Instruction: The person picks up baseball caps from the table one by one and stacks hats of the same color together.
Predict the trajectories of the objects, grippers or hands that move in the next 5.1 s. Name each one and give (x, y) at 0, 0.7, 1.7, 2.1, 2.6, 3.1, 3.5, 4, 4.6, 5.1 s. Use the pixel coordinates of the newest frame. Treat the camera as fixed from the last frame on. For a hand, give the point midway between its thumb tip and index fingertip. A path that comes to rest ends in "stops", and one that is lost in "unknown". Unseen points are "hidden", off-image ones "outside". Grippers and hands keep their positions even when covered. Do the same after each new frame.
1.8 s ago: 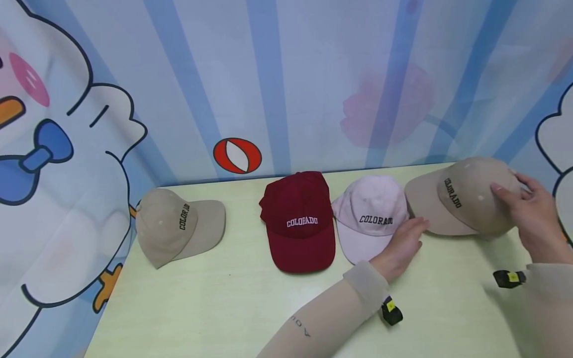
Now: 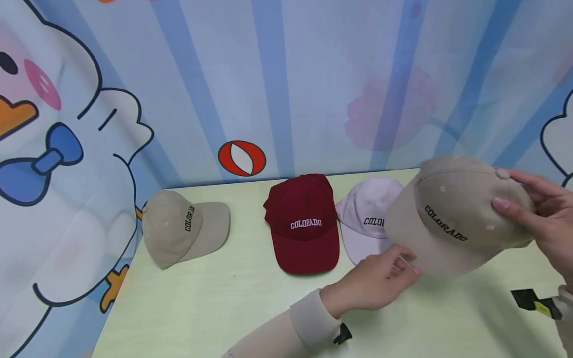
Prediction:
beige Colorado baseball cap: (455, 216) (404, 264) (366, 303) (359, 302) (357, 301) (364, 285) stops
left hand: (408, 259) (360, 214) (339, 253) (333, 254) (331, 250) (298, 231) (256, 220) (211, 212) (153, 214) (156, 219)
right hand: (478, 185) (413, 217) (364, 249) (357, 249) (356, 244) (335, 229) (284, 235) (250, 221) (235, 219) (230, 223)

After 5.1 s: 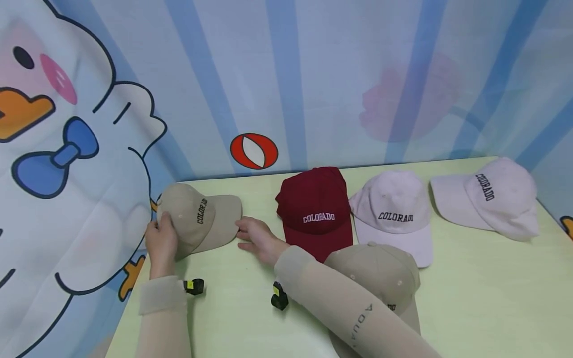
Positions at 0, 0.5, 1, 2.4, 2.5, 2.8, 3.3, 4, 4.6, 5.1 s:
beige Colorado baseball cap: (196, 219) (198, 217) (196, 210) (240, 194) (248, 191) (272, 195) (310, 210) (359, 250) (378, 282) (380, 295)
left hand: (169, 213) (176, 206) (172, 191) (215, 173) (225, 173) (248, 176) (286, 186) (332, 209) (353, 230) (359, 246)
right hand: (242, 217) (243, 218) (243, 219) (273, 168) (280, 163) (300, 155) (323, 160) (369, 183) (395, 222) (399, 243)

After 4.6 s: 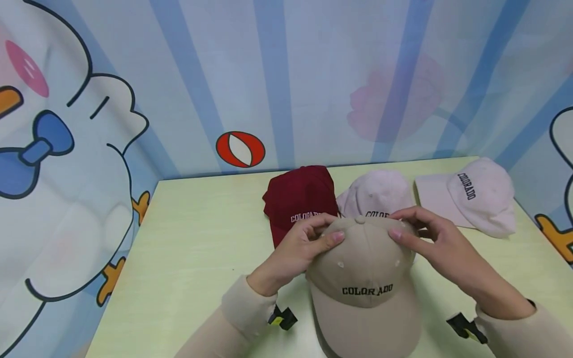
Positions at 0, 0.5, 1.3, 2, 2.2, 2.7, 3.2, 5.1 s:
beige Colorado baseball cap: (365, 282) (367, 295) (365, 299) stops
left hand: (340, 229) (347, 245) (344, 247) (355, 241) (371, 234) (414, 201) (440, 179) (449, 197)
right hand: (382, 221) (386, 241) (382, 248) (389, 245) (400, 240) (437, 216) (484, 189) unknown

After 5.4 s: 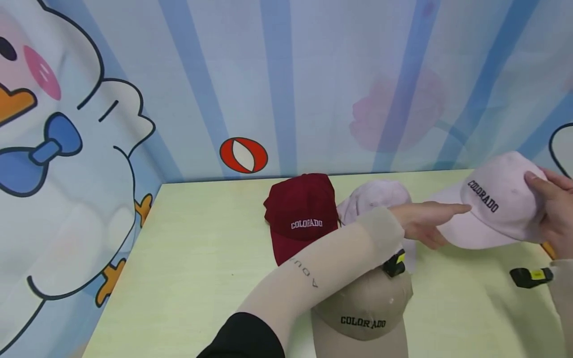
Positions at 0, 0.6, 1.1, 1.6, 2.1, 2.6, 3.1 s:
pale pink Colorado baseball cap: (492, 202) (482, 190) (451, 191) (418, 205) (401, 219) (392, 224) hidden
left hand: (450, 208) (427, 209) (405, 165) (397, 155) (371, 188) (365, 194) unknown
right hand: (504, 167) (493, 150) (461, 148) (419, 167) (402, 179) (394, 184) unknown

